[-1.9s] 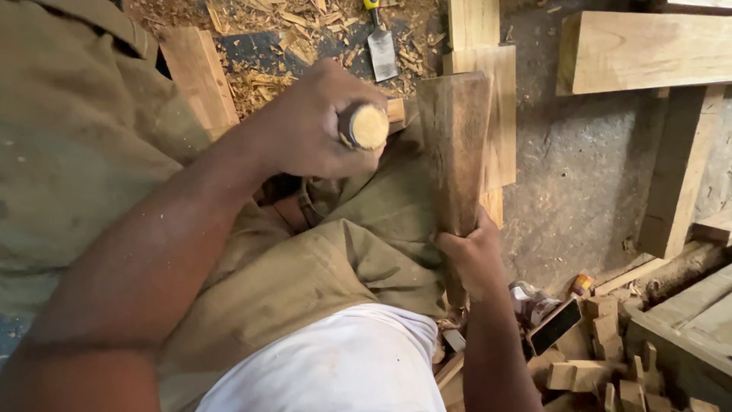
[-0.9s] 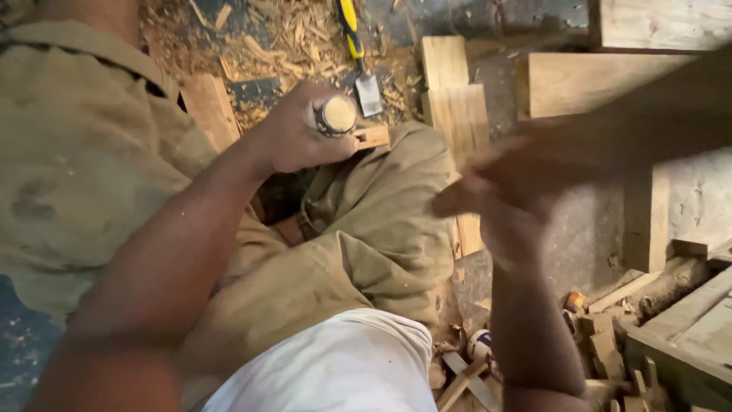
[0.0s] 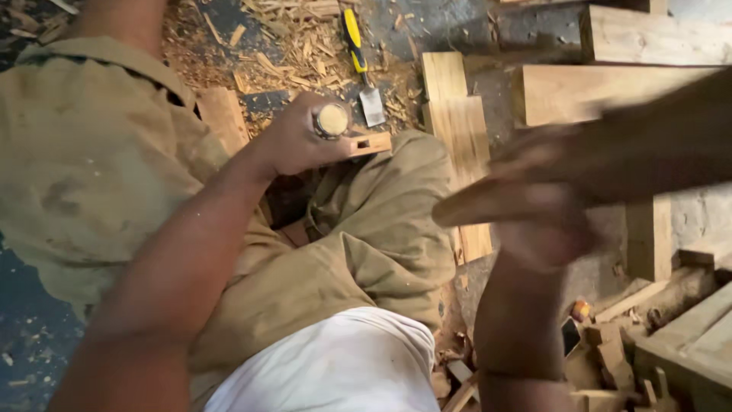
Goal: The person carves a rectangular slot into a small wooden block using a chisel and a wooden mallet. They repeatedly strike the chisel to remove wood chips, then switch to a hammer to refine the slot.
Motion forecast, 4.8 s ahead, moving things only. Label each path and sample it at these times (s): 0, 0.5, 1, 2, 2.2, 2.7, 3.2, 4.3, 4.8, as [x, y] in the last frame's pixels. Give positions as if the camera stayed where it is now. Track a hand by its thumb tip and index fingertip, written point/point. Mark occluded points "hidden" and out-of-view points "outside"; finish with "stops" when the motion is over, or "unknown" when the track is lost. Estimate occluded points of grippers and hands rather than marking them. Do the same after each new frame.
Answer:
wooden-handled chisel with metal ring: [329, 121] [331, 127] [333, 132] [321, 141] [329, 127] [321, 130] [331, 126] hidden [319, 135]
wooden club mallet: [612, 158] [556, 97] [462, 103] [376, 120] [546, 103] [463, 99] [407, 96] [359, 134] [407, 103]
left hand: [349, 152]/[344, 138] [350, 152]/[343, 139] [351, 151]/[347, 135] [347, 152]/[340, 139] [349, 154]/[339, 143] [346, 151]/[338, 143] [343, 150]/[335, 143] [337, 157]/[331, 151] [341, 155]/[338, 143]
right hand: [488, 193]/[492, 171] [461, 181]/[487, 140] [448, 197]/[465, 150] [446, 176]/[455, 138] [472, 187]/[483, 153] [457, 182]/[473, 144] [447, 184]/[457, 147] [441, 171]/[457, 157] [446, 173]/[465, 141]

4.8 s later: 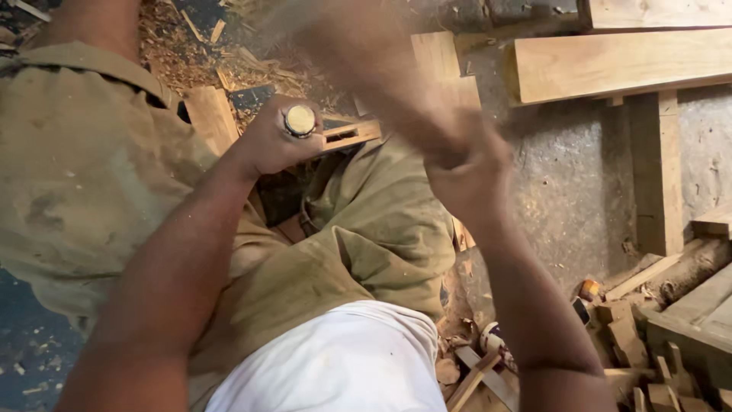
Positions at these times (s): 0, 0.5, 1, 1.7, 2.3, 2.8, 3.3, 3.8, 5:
wooden-handled chisel with metal ring: [299, 121] [299, 122] [298, 125] [283, 129] [208, 106] [232, 102] [295, 97] [315, 85] [309, 113]
wooden club mallet: [383, 80] [412, 79] [547, 90] [359, 114] [427, 163] [445, 174] [440, 164] [459, 153] [552, 61]
left hand: [323, 141]/[320, 128] [320, 143]/[319, 129] [319, 147]/[315, 135] [314, 151]/[309, 133] [266, 144]/[248, 135] [283, 106]/[258, 104] [324, 101]/[306, 99] [338, 105]/[327, 96] [338, 141]/[330, 130]
right hand: [429, 150]/[446, 115] [421, 150]/[435, 121] [431, 150]/[449, 113] [430, 188]/[439, 159] [428, 240]/[432, 219] [433, 242]/[437, 234] [430, 236]/[435, 224] [439, 236]/[440, 227] [450, 110]/[464, 91]

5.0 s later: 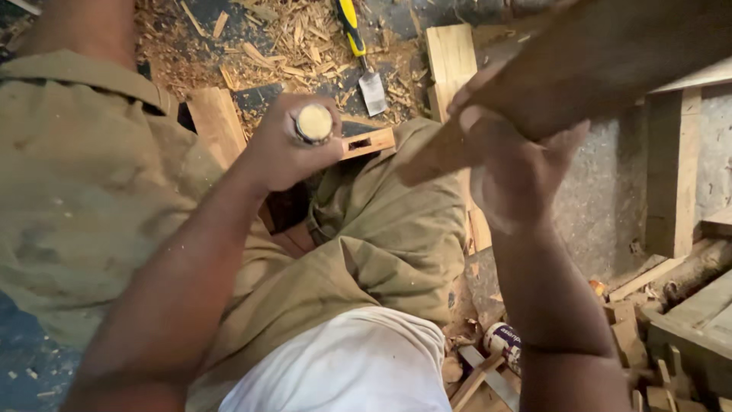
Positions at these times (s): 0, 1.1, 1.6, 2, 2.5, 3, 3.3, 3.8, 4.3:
wooden-handled chisel with metal ring: [312, 125] [312, 135] [312, 139] [315, 141] [311, 140] [257, 128] [252, 169] [318, 190] [316, 181]
wooden club mallet: [566, 80] [370, 93] [417, 71] [362, 99] [530, 81] [446, 184] [420, 177] [435, 175] [432, 171]
left hand: [341, 152]/[334, 141] [335, 154]/[330, 130] [336, 159]/[328, 148] [333, 162]/[336, 135] [327, 165]/[323, 151] [318, 146]/[293, 144] [307, 176]/[286, 166] [362, 249]/[340, 235] [360, 236]/[344, 223]
right hand: [458, 127]/[473, 108] [434, 148]/[448, 104] [431, 153]/[456, 103] [426, 153]/[443, 103] [421, 148]/[453, 108] [435, 248]/[448, 209] [424, 235]/[435, 202] [426, 230]/[434, 208] [421, 223]/[430, 197]

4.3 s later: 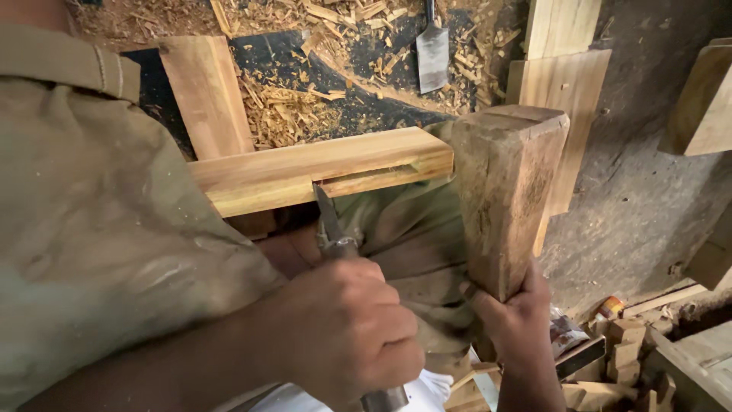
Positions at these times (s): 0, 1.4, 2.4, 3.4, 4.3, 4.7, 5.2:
wooden-handled chisel with metal ring: [341, 252] hidden hidden hidden hidden [408, 252] [202, 335]
wooden club mallet: [507, 215] [490, 325] [492, 340] [469, 291] [444, 271] [520, 239] [540, 214]
left hand: [389, 376]/[371, 357] [367, 256]/[388, 217] [365, 227]/[369, 196] [366, 215]/[376, 176] [338, 255]/[360, 202] [412, 264]/[422, 256] [275, 320]/[223, 320]
right hand: [469, 286]/[491, 250] [535, 350]/[645, 364] [526, 357]/[647, 384] [513, 344]/[617, 350] [499, 314]/[563, 290] [485, 317]/[521, 265] [493, 287]/[504, 265]

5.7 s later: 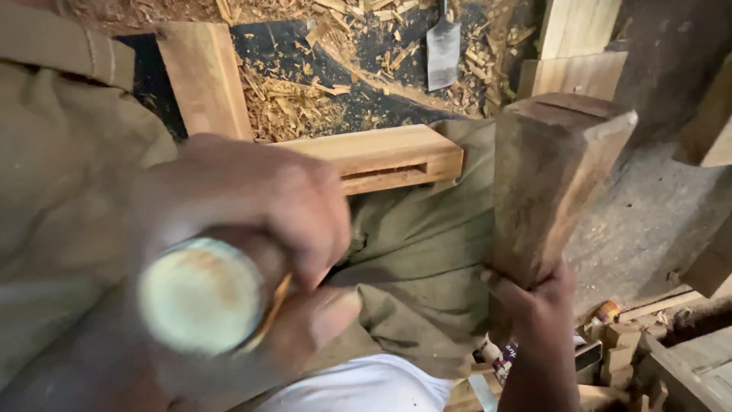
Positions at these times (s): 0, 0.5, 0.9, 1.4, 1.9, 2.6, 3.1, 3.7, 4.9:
wooden-handled chisel with metal ring: [217, 286] [361, 292] [319, 260] [321, 249] [322, 239] [342, 268] [210, 145] [217, 379] [278, 316]
wooden club mallet: [546, 204] [580, 245] [497, 327] [472, 301] [525, 296] [513, 275] [541, 287] [535, 242] [559, 247]
wooden block with rectangular slot: [360, 160] [360, 160] [360, 160] [360, 160] [360, 160] [360, 160] [370, 191] [363, 185] [363, 185]
left hand: [342, 294]/[293, 282] [409, 324]/[386, 305] [397, 266]/[403, 231] [391, 262]/[415, 217] [361, 257]/[382, 214] [365, 283]/[361, 251] [314, 217]/[306, 174] [356, 341]/[300, 318] [352, 298]/[326, 305]
right hand: [493, 276]/[505, 248] [508, 316]/[534, 280] [580, 383]/outside [520, 341]/[627, 321] [515, 347]/[662, 364] [471, 349]/[511, 303] [487, 347]/[521, 302] [487, 310]/[504, 272] [518, 289]/[518, 264]

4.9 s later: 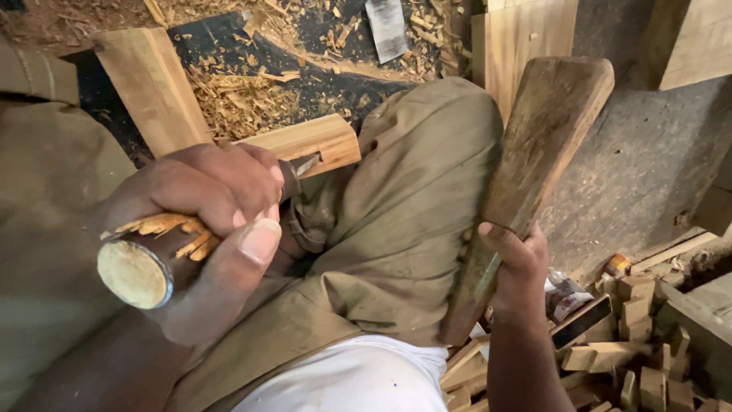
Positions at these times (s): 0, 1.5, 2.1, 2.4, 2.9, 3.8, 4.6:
wooden-handled chisel with metal ring: [183, 240] hidden [267, 208] [278, 186] [295, 154] [310, 190] [328, 218]
wooden club mallet: [526, 177] [459, 277] [716, 343] [483, 302] outside outside [469, 230]
left hand: [268, 223]/[235, 227] [322, 217]/[306, 212] [340, 200]/[319, 201] [335, 195]/[315, 198] [354, 175]/[340, 153] [379, 193]/[358, 197] [392, 208]/[383, 194]
right hand: [492, 227]/[492, 204] [623, 295]/outside [597, 350]/outside [593, 265]/outside unknown

